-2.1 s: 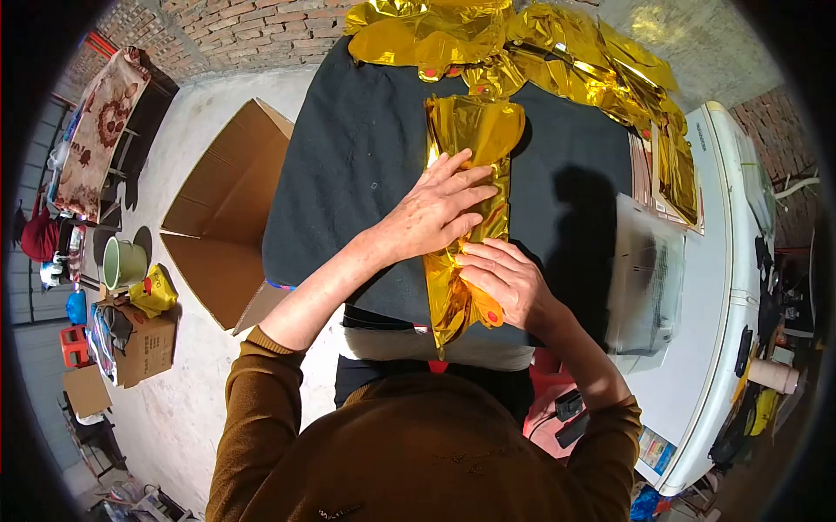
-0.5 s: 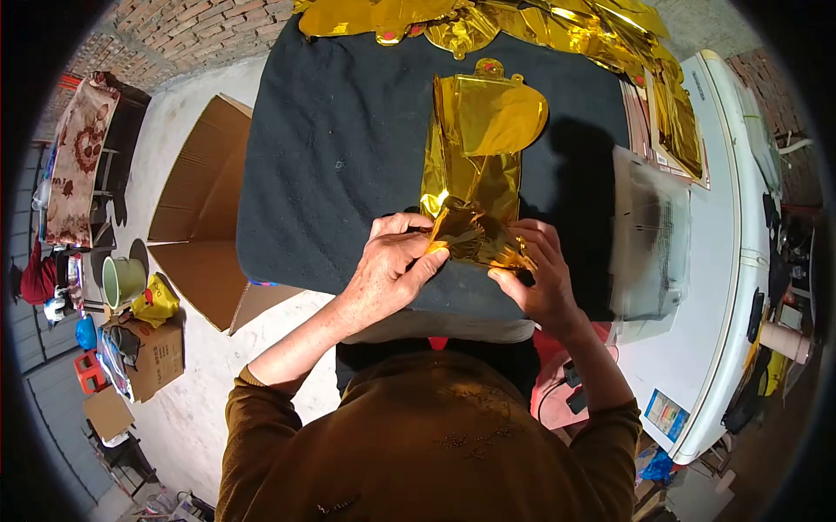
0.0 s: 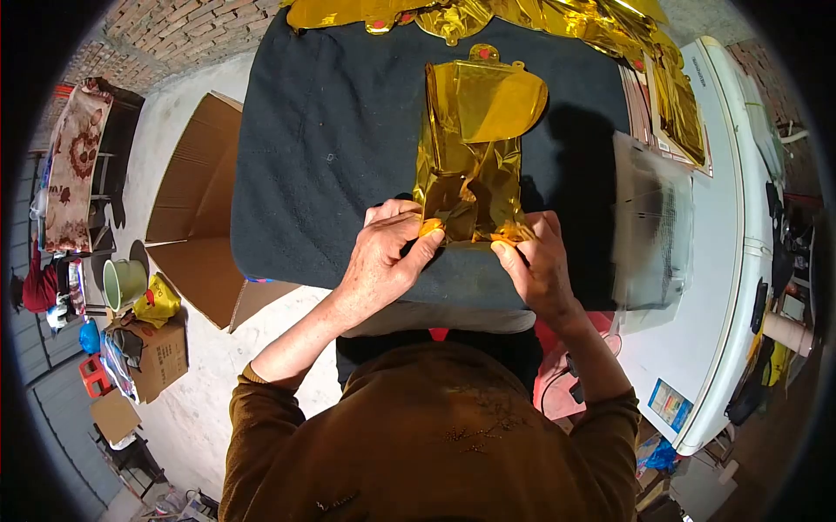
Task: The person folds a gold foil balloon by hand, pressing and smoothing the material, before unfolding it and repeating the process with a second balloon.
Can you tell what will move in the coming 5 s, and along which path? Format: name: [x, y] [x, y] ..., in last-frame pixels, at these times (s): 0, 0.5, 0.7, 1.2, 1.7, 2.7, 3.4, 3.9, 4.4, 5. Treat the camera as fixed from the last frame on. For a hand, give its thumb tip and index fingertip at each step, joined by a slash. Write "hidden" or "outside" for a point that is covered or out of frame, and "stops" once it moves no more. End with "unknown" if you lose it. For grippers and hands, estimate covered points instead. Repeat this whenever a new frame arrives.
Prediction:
left hand: [440, 238]/[436, 234] [440, 225]/[423, 222] [436, 223]/[419, 212] [476, 269]/[492, 213] [488, 288]/[484, 211] unknown
right hand: [495, 248]/[501, 235] [497, 232]/[512, 230] [495, 231]/[512, 218] [493, 228]/[507, 211] [528, 174]/[536, 160] [505, 113]/[503, 106] [490, 95]/[457, 74] [491, 111]/[492, 106] [484, 110]/[486, 108] [472, 116]/[457, 104]

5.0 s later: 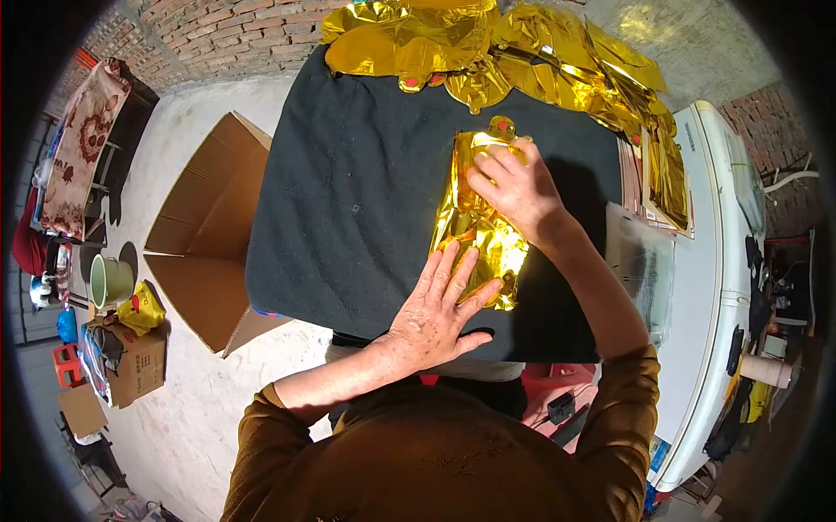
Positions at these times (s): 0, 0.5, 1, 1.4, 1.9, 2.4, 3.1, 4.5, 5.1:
right hand: [489, 187]/[477, 175] [497, 189]/[493, 184] [502, 190]/[500, 179] [491, 201]/[491, 173] [478, 196]/[469, 174] [470, 204]/[462, 154] [541, 176]/[544, 152] [514, 161]/[509, 152] [498, 169]/[493, 161]

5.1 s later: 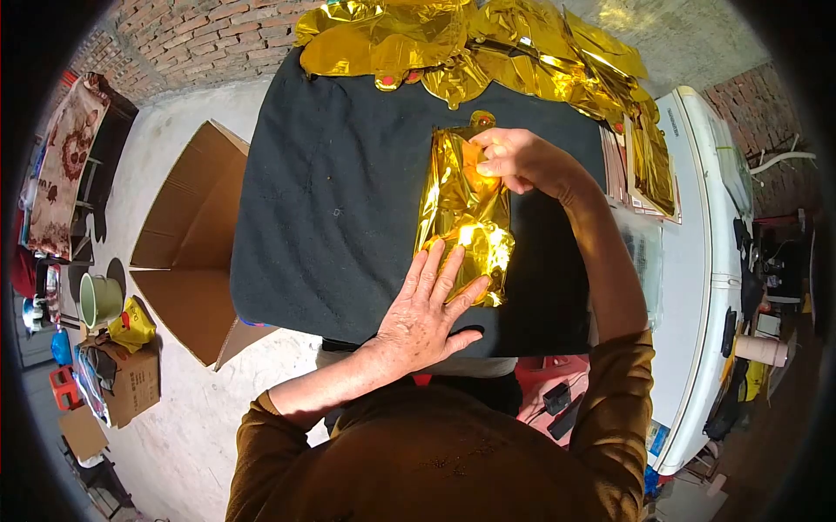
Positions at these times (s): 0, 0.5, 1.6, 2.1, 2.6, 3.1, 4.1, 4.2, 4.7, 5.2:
gold foil balloon: [466, 211] [465, 212] [472, 214] [472, 211] [474, 210] [475, 210] [479, 210] [479, 212] stops
right hand: [479, 164]/[474, 156] [474, 165]/[484, 150] [464, 313]/[472, 242] [433, 325]/[442, 272] [431, 326]/[437, 263] [431, 324]/[438, 263] [431, 326]/[439, 264] [431, 327]/[438, 266] [429, 336]/[438, 274] [433, 336]/[440, 275]

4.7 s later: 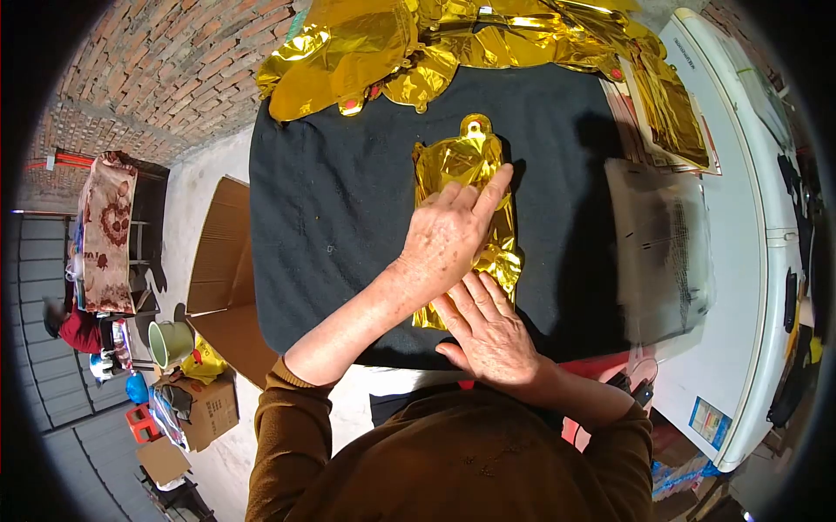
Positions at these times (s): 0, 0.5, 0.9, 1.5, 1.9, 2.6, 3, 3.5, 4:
left hand: [476, 219]/[505, 166] [411, 152]/[414, 127] [450, 160]/[465, 125] [450, 165]/[448, 158] [449, 152]/[443, 160] [464, 175]/[479, 140] [458, 261]/[484, 192] [467, 260]/[489, 204] [443, 262]/[461, 203]

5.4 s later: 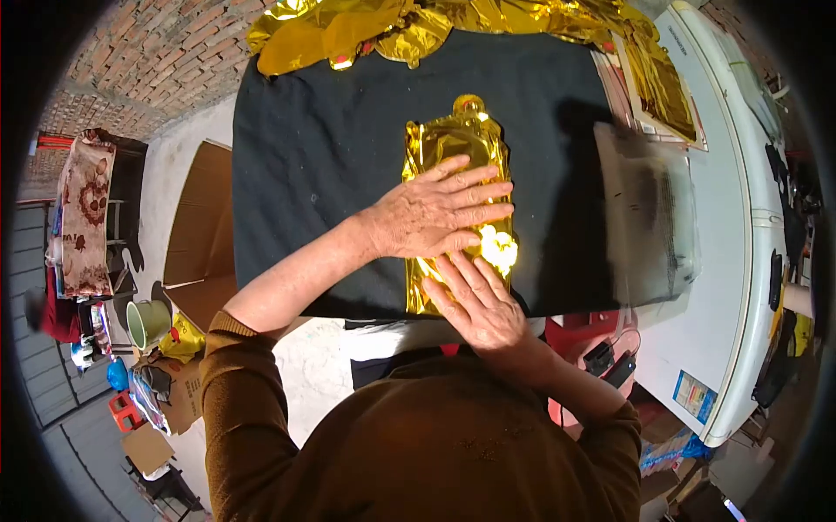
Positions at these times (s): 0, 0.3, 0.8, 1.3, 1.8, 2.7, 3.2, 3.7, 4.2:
left hand: [477, 242]/[508, 208] [484, 247]/[515, 205] [486, 234]/[502, 192] [504, 165]/[478, 159] [502, 156]/[478, 153] [493, 216]/[503, 186] [448, 334]/[450, 272] [445, 331]/[453, 278] [448, 331]/[461, 283]
right hand: [452, 306]/[434, 276] [455, 308]/[438, 273] [452, 308]/[437, 275] [454, 312]/[437, 273] [457, 308]/[437, 271] [451, 309]/[434, 274] [450, 310]/[436, 276] [512, 293]/[523, 262] [501, 262]/[505, 249]

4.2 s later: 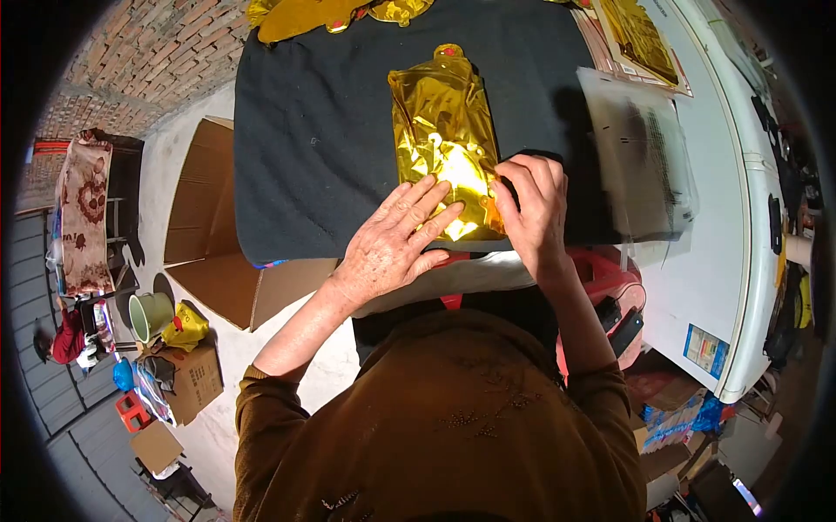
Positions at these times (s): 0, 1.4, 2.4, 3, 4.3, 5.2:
gold foil balloon: [447, 149] [446, 146] [447, 146] [445, 152] [449, 129] [458, 111]
left hand: [449, 258]/[459, 205] [471, 246]/[474, 189] [464, 241]/[471, 183] [417, 196]/[440, 137] [433, 213]/[452, 171] [427, 110]/[423, 106]
right hand: [497, 185]/[500, 169] [480, 163]/[486, 161] [470, 246]/[477, 181] [487, 248]/[480, 213] [483, 231]/[497, 173] [492, 141]/[504, 148]

